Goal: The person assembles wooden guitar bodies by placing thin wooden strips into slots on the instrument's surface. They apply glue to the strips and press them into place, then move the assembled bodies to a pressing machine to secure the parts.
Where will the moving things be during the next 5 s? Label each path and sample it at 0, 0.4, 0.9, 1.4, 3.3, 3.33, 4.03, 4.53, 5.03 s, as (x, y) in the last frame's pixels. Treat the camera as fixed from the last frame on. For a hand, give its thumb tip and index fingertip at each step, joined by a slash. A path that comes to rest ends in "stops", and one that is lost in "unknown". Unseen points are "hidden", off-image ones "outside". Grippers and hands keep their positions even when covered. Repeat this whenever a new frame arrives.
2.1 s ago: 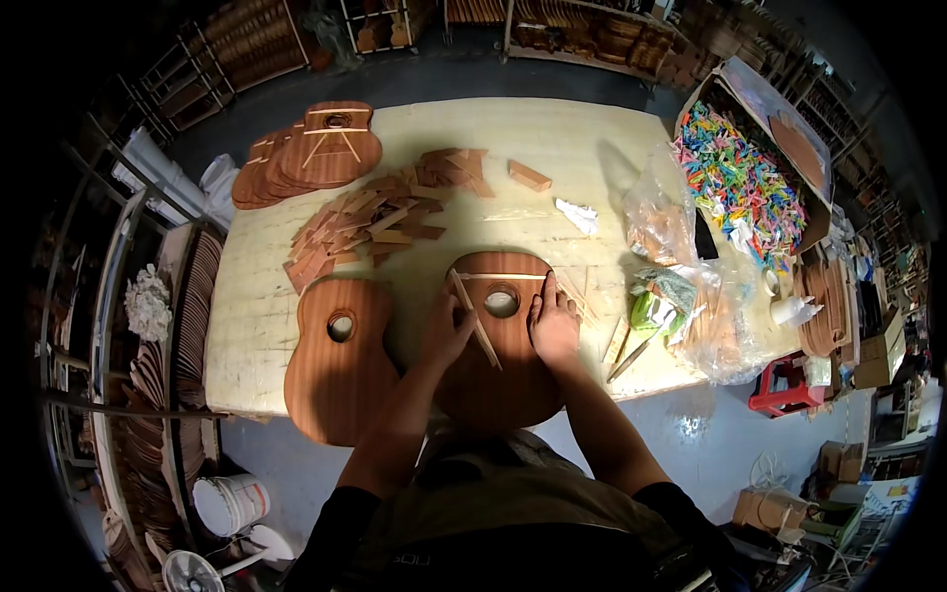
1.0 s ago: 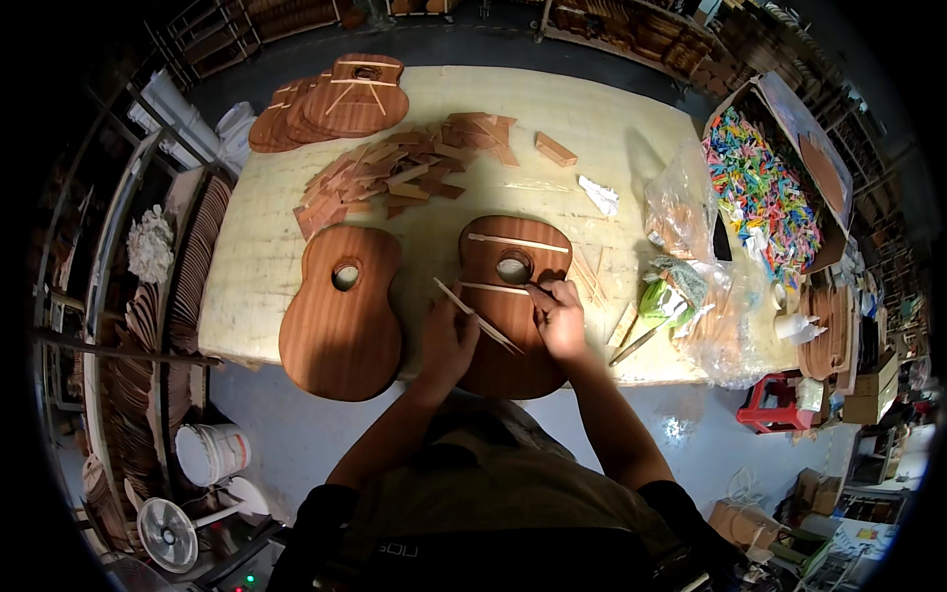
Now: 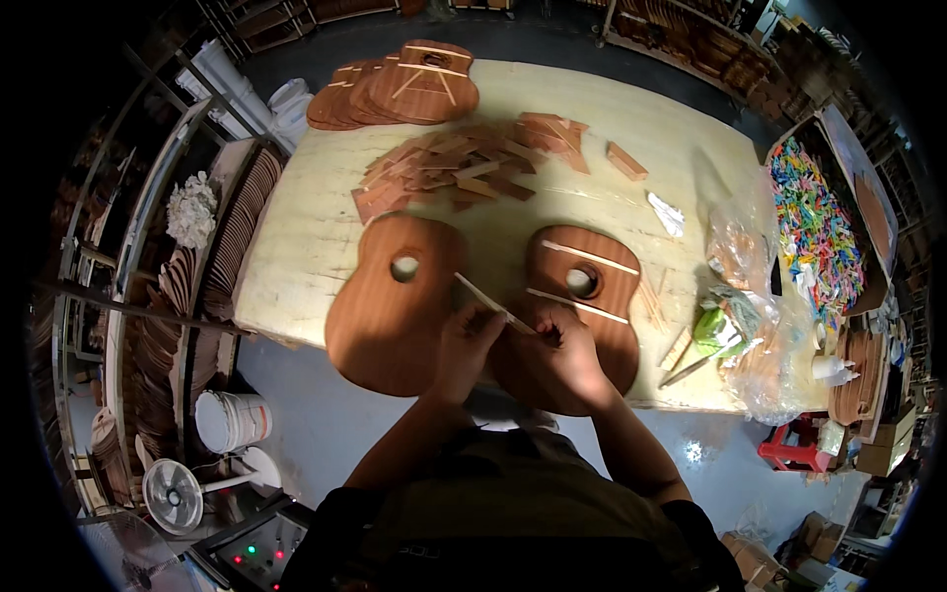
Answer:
pale wooden cross brace: (496, 303) (420, 241) (421, 246) (414, 243) stops
pale wooden cross brace: (493, 302) (374, 270) (371, 273) (374, 275) (389, 289) (390, 289) (398, 291) stops
flat reddish wooden bridge plate: hidden hidden hidden hidden hidden hidden hidden (502, 178) (520, 231)
flat reddish wooden bridge plate: hidden hidden hidden hidden hidden hidden hidden (502, 178) (520, 231)
left hand: (502, 317)/(503, 314) (387, 276)/(383, 279) (387, 275)/(381, 276) (391, 277)/(383, 275) (375, 318)/(368, 292) (374, 318)/(368, 292) (365, 320)/(352, 287) (350, 311)/(337, 282) (426, 264)/(444, 251)
right hand: (532, 340)/(534, 320) (460, 255)/(455, 246) (454, 275)/(496, 257) (451, 274)/(473, 252) (446, 323)/(468, 297) (446, 324)/(468, 297) (497, 240)/(507, 213) (509, 196)/(511, 195) (447, 281)/(456, 257)

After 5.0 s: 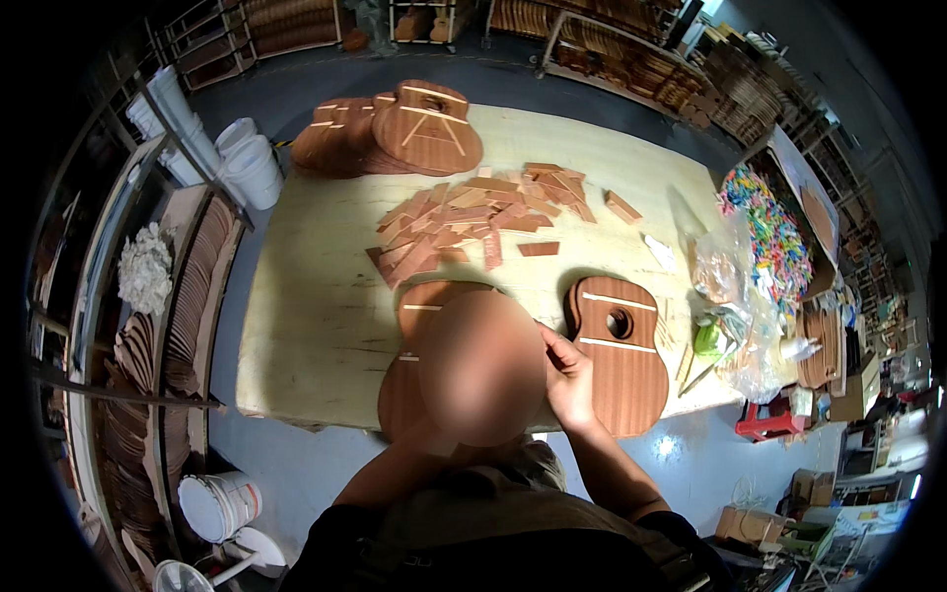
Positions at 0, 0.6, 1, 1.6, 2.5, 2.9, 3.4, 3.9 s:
flat reddish wooden bridge plate: (554, 285) (607, 369) (625, 391) (645, 394) (620, 382) (611, 380) (609, 390) (604, 382)
flat reddish wooden bridge plate: (562, 285) (628, 376) (649, 396) (665, 400) (643, 391) (632, 388) (611, 402) (610, 401)
white glue toothbrush: hidden hidden (701, 368) (666, 387) (653, 409) (619, 423) (645, 361) (625, 355)
left hand: (493, 332)/(503, 315) (588, 368)/(601, 348) (614, 389)/(620, 377) (622, 393)/(625, 384) (614, 377)/(617, 362) (605, 378)/(611, 375) (595, 410)/(589, 385) (594, 413)/(591, 387)
right hand: (528, 347)/(531, 323) (681, 367)/(694, 354) (700, 366)/(692, 363) (680, 398)/(668, 400) (669, 412)/(672, 396) (639, 413)/(641, 403) (628, 387)/(628, 387) (620, 382)/(624, 381)

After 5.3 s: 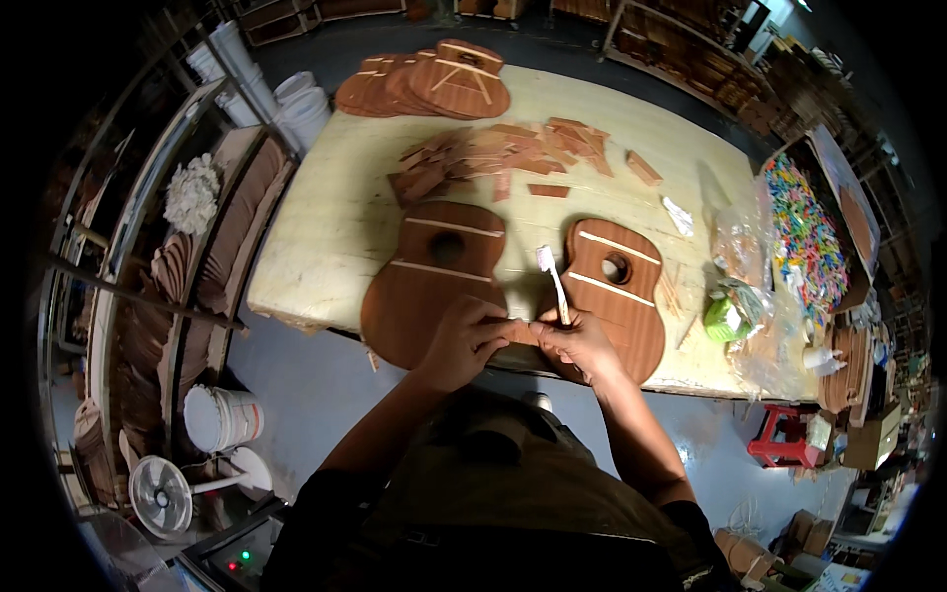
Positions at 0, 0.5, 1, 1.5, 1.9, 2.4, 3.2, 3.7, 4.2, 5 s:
flat reddish wooden bridge plate: (516, 332) (424, 310) (434, 307) (452, 311) (469, 314) stops
white glue toothbrush: (556, 283) (472, 270) (465, 281) (728, 301) (700, 329) hidden hidden hidden hidden hidden
thin wooden fan brace: hidden hidden hidden hidden hidden hidden hidden hidden (746, 219) (621, 362)
thin wooden fan brace: hidden hidden hidden hidden hidden hidden hidden hidden (746, 219) (618, 367)
thin wooden fan brace: hidden hidden hidden hidden hidden hidden hidden hidden (746, 219) (618, 367)
thin wooden fan brace: hidden hidden hidden hidden hidden hidden hidden hidden (746, 219) (618, 367)
left hand: (502, 340)/(516, 324) (417, 334)/(423, 313) (438, 341)/(438, 319) (421, 324)/(418, 308) (555, 342)/(555, 327) (577, 362)/(575, 358) (584, 367)/(579, 363) (588, 362)/(582, 357) (595, 363)/(594, 355) (597, 367)/(613, 352)
right hand: (535, 326)/(540, 329) (465, 309)/(471, 312) (461, 312)/(469, 306) (705, 309)/(703, 312) (692, 329)/(689, 338) (743, 225)/(740, 222) (706, 241)/(708, 239) (750, 234)/(752, 234) (738, 246)/(733, 250) (644, 361)/(644, 353)

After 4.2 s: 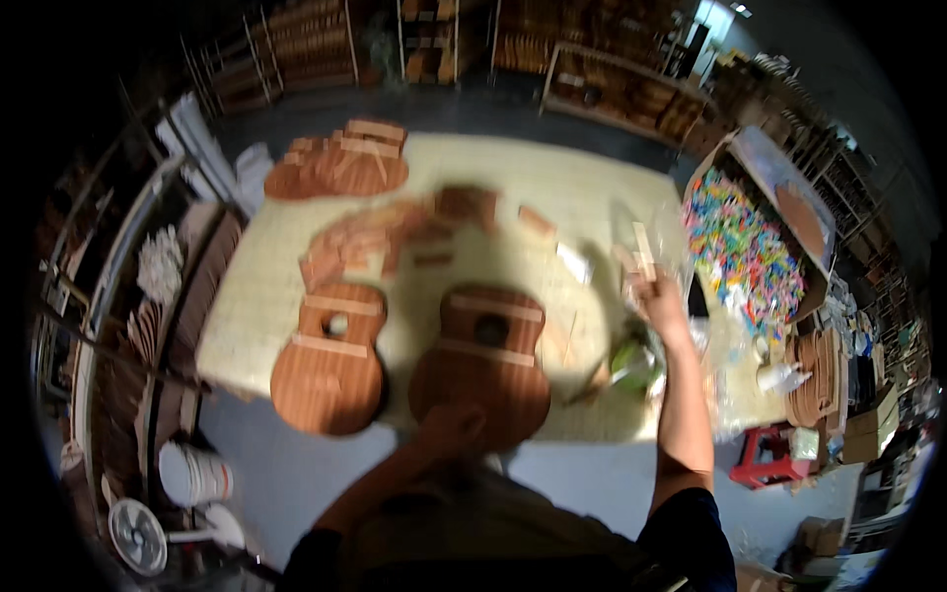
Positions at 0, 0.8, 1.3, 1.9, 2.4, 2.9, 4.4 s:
white glue toothbrush: hidden hidden hidden hidden hidden (617, 392) (535, 395)
thin wooden fan brace: (644, 252) (504, 422) (496, 423) (490, 423) (489, 422) (491, 402) (508, 387)
thin wooden fan brace: (644, 252) (501, 427) (496, 423) (490, 423) (489, 422) (491, 402) (508, 387)
thin wooden fan brace: (644, 252) (501, 427) (496, 423) (490, 423) (489, 422) (491, 402) (508, 387)
thin wooden fan brace: (644, 252) (501, 427) (496, 423) (490, 423) (489, 422) (491, 402) (508, 387)
left hand: (483, 423)/(482, 415) (476, 427)/(486, 413) (470, 427)/(483, 417) (466, 424)/(482, 418) (469, 422)/(477, 417) (473, 410)/(477, 402) (492, 385)/(509, 389)
right hand: (634, 284)/(634, 288) (536, 419)/(534, 410) (502, 447)/(524, 409) (521, 419)/(511, 398) (600, 385)/(611, 388) (610, 392)/(610, 397) (554, 424)/(561, 407)

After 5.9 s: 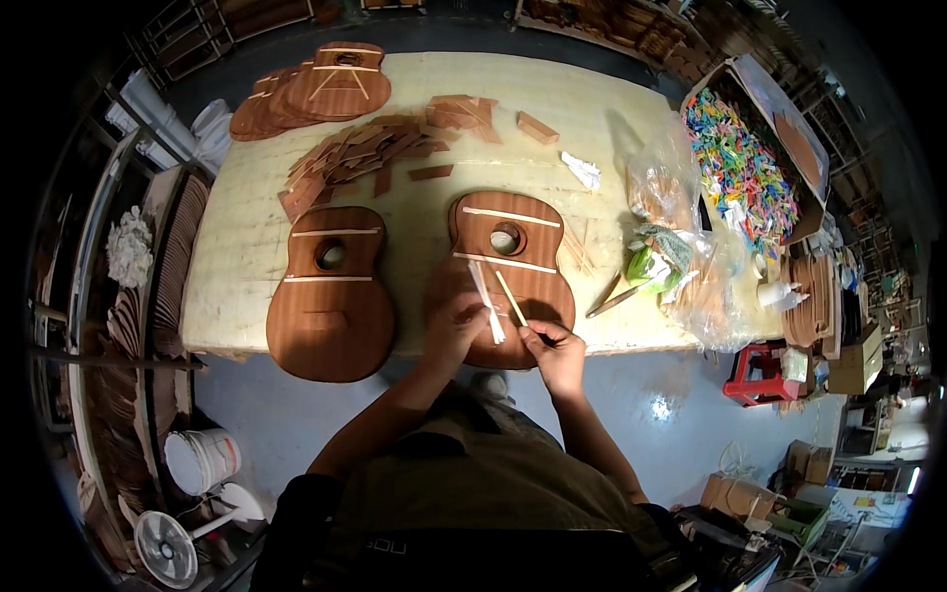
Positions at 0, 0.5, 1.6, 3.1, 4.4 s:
thin wooden fan brace: (512, 302) (533, 302) stops
thin wooden fan brace: (487, 302) (468, 305) (453, 299) (487, 292) (470, 296)
thin wooden fan brace: (487, 302) (470, 305) (453, 300) (348, 322) (361, 311)
thin wooden fan brace: (487, 302) (470, 305) (453, 300) (348, 322) (315, 309)
left hand: (484, 314)/(488, 300) (467, 315)/(467, 307) (455, 311)/(460, 301) (342, 330)/(347, 318) (307, 328)/(309, 315)
right hand: (524, 334)/(527, 322) (543, 333)/(543, 319) (528, 330)/(531, 323) (483, 306)/(484, 307) (375, 336)/(374, 325)

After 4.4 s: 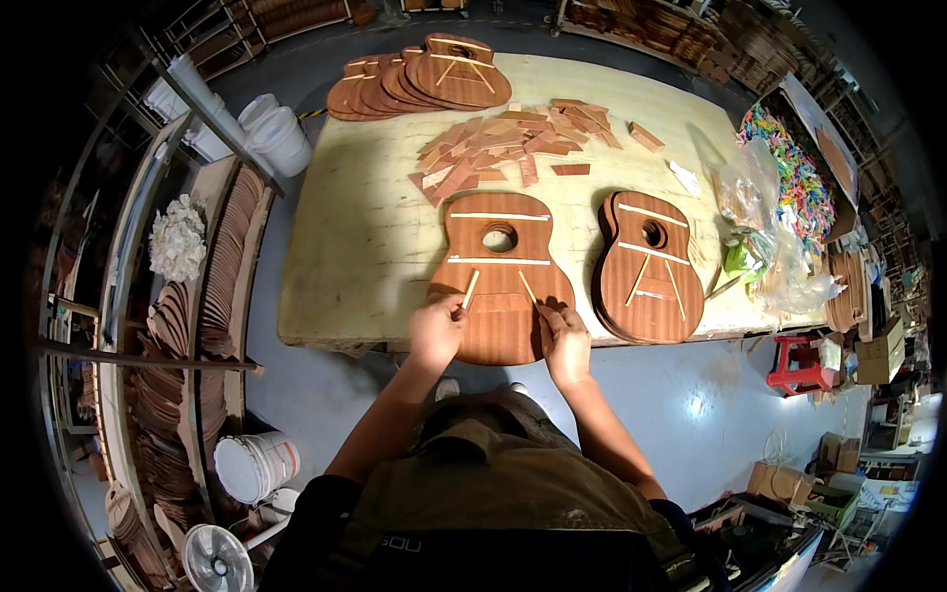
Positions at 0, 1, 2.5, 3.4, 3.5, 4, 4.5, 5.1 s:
left hand: (460, 312)/(461, 299) (469, 312)/(472, 296) (523, 276)/(514, 252) (728, 397)/(727, 393) (748, 415)/(746, 411) (779, 480)/(778, 478) (785, 474)/(782, 471) (787, 490)/(785, 487)
right hand: (546, 318)/(546, 306) (537, 320)/(536, 315) (658, 445)/(663, 437) (687, 576)/(685, 571) (682, 573)/(682, 568) (761, 549)/(760, 547) (766, 559)/(764, 557) (766, 558)/(761, 556)

